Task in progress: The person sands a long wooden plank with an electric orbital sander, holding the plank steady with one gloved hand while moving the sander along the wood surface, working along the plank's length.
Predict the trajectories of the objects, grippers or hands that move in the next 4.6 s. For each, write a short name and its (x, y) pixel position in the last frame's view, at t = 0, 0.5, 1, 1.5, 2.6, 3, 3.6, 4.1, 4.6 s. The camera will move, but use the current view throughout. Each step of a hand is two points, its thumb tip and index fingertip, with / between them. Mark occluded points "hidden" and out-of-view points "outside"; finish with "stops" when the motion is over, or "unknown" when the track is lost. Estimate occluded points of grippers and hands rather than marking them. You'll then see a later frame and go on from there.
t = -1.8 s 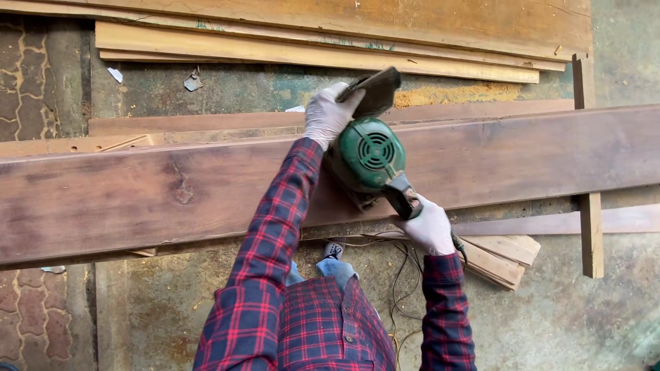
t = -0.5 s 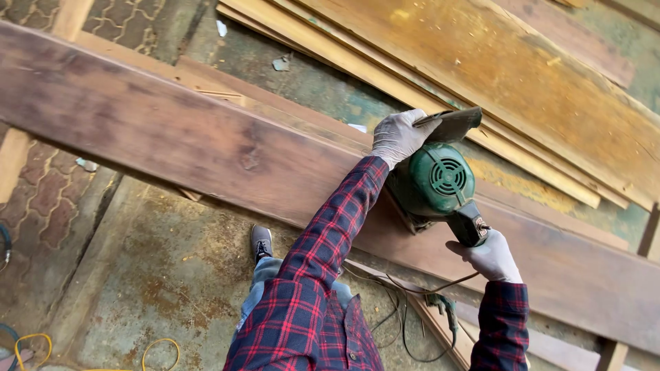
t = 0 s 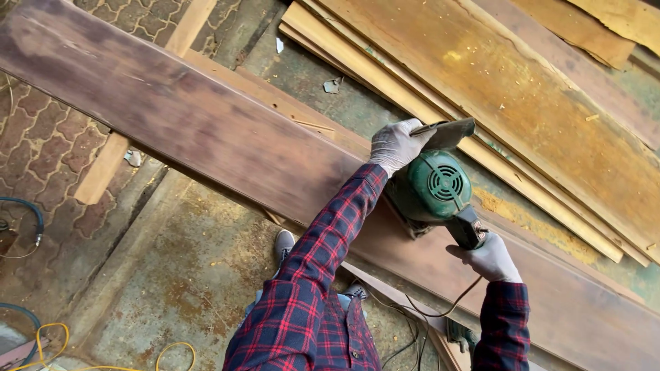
green electric orbital sander: (435, 192) (360, 150) (309, 125) (270, 110) (229, 99) (272, 112) (364, 150) (357, 146) (300, 118)
folded dark sandpaper sheet: (447, 134) (364, 86) (305, 58) (262, 50) (214, 33) (255, 44) (346, 96) (340, 88) (282, 55)
left hand: (435, 131)/(424, 130) (350, 85)/(342, 89) (291, 57)/(289, 62) (247, 49)/(242, 55) (201, 35)/(202, 30) (242, 46)/(240, 49) (332, 99)/(328, 102) (325, 92)/(319, 96) (268, 57)/(265, 62)
right hand: (450, 250)/(463, 248) (383, 209)/(398, 205) (338, 183)/(354, 179) (306, 165)/(320, 162) (276, 157)/(280, 138) (318, 168)/(333, 149) (398, 200)/(406, 186) (392, 194)/(393, 177) (341, 169)/(356, 165)

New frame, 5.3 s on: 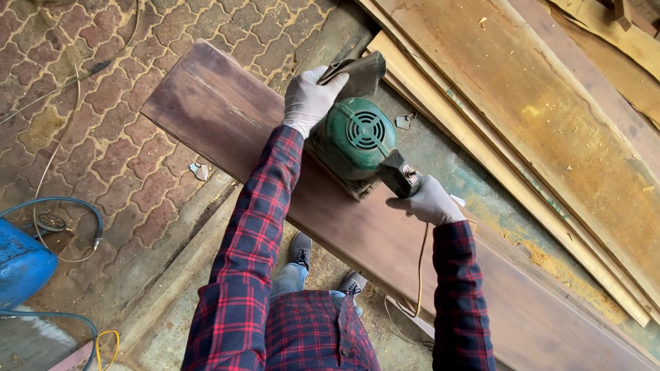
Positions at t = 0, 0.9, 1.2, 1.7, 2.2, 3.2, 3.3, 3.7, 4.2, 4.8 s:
green electric orbital sander: (357, 142) (350, 127) (381, 145) (439, 181) (501, 242) (423, 230) (404, 219) (333, 170) (299, 153) (363, 199)
folded dark sandpaper sheet: (358, 74) (353, 56) (392, 78) (453, 122) (517, 190) (432, 175) (413, 161) (332, 103) (281, 75) (349, 127)
left hand: (346, 75)/(336, 78) (339, 54)/(320, 44) (383, 76)/(371, 80) (442, 117)/(426, 120) (502, 190)/(488, 190) (418, 173)/(409, 173) (398, 162)/(390, 163) (320, 103)/(316, 106) (270, 81)/(261, 79) (342, 130)/(338, 121)
right hand: (388, 202)/(401, 199) (380, 190)/(392, 185) (405, 209)/(417, 204) (454, 241)/(466, 241) (513, 299)/(523, 297) (441, 285)/(449, 272) (426, 274)/(433, 259) (363, 230)/(374, 210) (351, 216)/(353, 198) (406, 261)/(406, 250)

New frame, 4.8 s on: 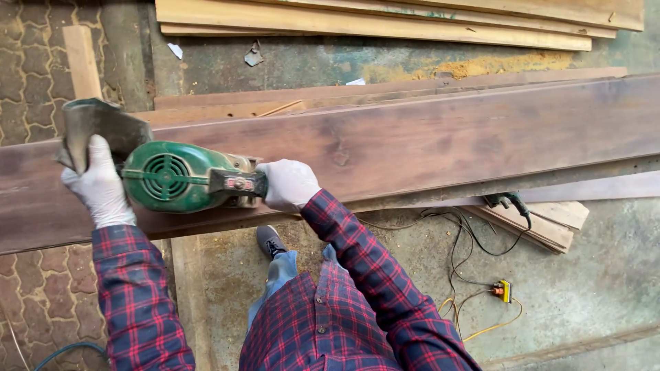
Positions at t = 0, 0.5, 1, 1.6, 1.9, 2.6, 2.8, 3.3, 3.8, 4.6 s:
green electric orbital sander: (181, 177) (283, 148) (403, 134) (447, 131) (426, 130) (337, 156) (298, 168) (184, 192) (65, 233) (167, 217)
folded dark sandpaper sheet: (103, 128) (226, 94) (382, 90) (429, 91) (406, 89) (303, 110) (254, 121) (115, 150) outside (84, 178)
left hand: (97, 139)/(87, 133) (217, 103)/(208, 98) (371, 99)/(362, 101) (415, 105)/(404, 103) (391, 103)/(381, 101) (291, 118)/(286, 121) (241, 132)/(239, 134) (104, 162)/(108, 162) outside (70, 196)/(74, 192)
right hand: (268, 191)/(263, 181) (351, 174)/(349, 153) (454, 159)/(454, 138) (488, 153)/(485, 131) (468, 155)/(466, 131) (391, 179)/(393, 158) (357, 187)/(359, 166) (263, 205)/(260, 178) (168, 227)/(166, 205) (249, 220)/(250, 197)

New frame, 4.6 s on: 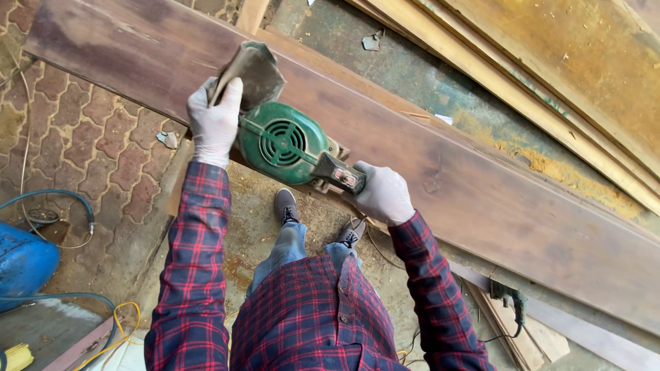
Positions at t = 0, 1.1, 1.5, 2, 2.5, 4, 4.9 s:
green electric orbital sander: (287, 146) (508, 238) (552, 257) (560, 256) (533, 243) (325, 144) (329, 101)
folded dark sandpaper sheet: (255, 74) (508, 193) (560, 220) (563, 216) (536, 201) (309, 82) (312, 30)
left hand: (237, 81)/(239, 80) (487, 200)/(485, 192) (533, 231)/(528, 208) (540, 227)/(532, 209) (514, 210)/(506, 198) (293, 85)/(291, 86) (295, 35)/(287, 39)
right hand: (342, 194)/(354, 176) (538, 274)/(547, 250) (580, 288)/(584, 267) (582, 289)/(587, 272) (553, 282)/(558, 264) (369, 191)/(381, 171) (383, 153)/(392, 129)

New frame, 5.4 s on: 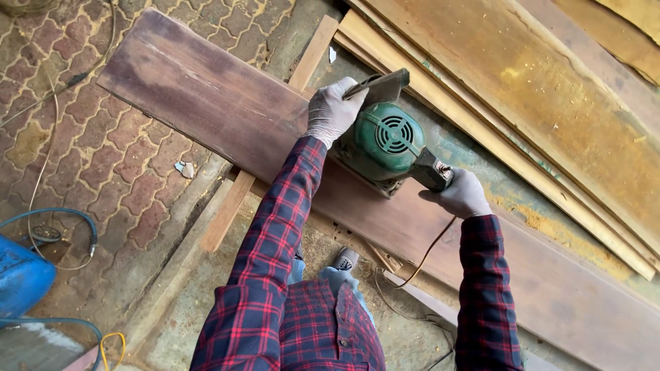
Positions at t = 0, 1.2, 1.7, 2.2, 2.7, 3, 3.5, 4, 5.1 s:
green electric orbital sander: (386, 145) (256, 110) (269, 117) (286, 135) (246, 156) (257, 171) (303, 195) (369, 214) (370, 190)
folded dark sandpaper sheet: (382, 88) (232, 40) (246, 49) (268, 72) (222, 94) (234, 112) (285, 138) (356, 157) (396, 130)
left hand: (366, 89)/(357, 92) (219, 45)/(215, 49) (230, 54)/(225, 62) (251, 74)/(245, 80) (205, 96)/(205, 101) (217, 114)/(217, 120) (270, 140)/(268, 143) (342, 160)/(335, 160) (382, 128)/(374, 123)
right hand: (422, 195)/(432, 179) (308, 162)/(317, 141) (320, 169)/(331, 150) (333, 187)/(345, 167) (295, 208)/(304, 185) (304, 221)/(314, 200) (344, 245)/(356, 228) (401, 265)/(408, 245) (369, 255)/(381, 240)

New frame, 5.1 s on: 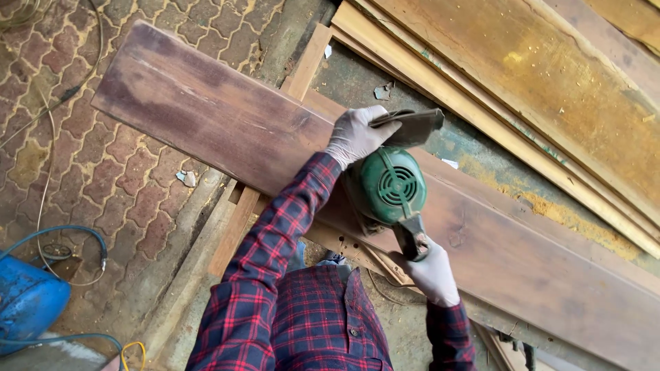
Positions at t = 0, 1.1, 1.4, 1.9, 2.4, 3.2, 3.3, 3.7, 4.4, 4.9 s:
green electric orbital sander: (389, 190) (323, 158) (352, 176) (412, 205) (503, 249) (511, 276) (499, 271) (455, 246) (378, 239) (452, 271)
folded dark sandpaper sheet: (412, 126) (335, 83) (369, 105) (433, 137) (541, 193) (545, 227) (531, 218) (481, 185) (386, 166) (475, 212)
left hand: (399, 125)/(389, 120) (327, 86)/(324, 80) (359, 107)/(358, 98) (428, 137)/(425, 126) (537, 193)/(527, 181) (537, 224)/(527, 217) (525, 215)/(515, 206) (476, 186)/(468, 176) (381, 170)/(375, 162) (468, 210)/(459, 202)
right hand: (392, 255)/(402, 238) (335, 234)/(348, 222) (365, 253)/(376, 244) (419, 278)/(423, 266) (491, 317)/(499, 304) (503, 345)/(508, 326) (492, 339)/(497, 322) (453, 315)/(460, 296) (392, 307)/(402, 284) (451, 336)/(459, 314)

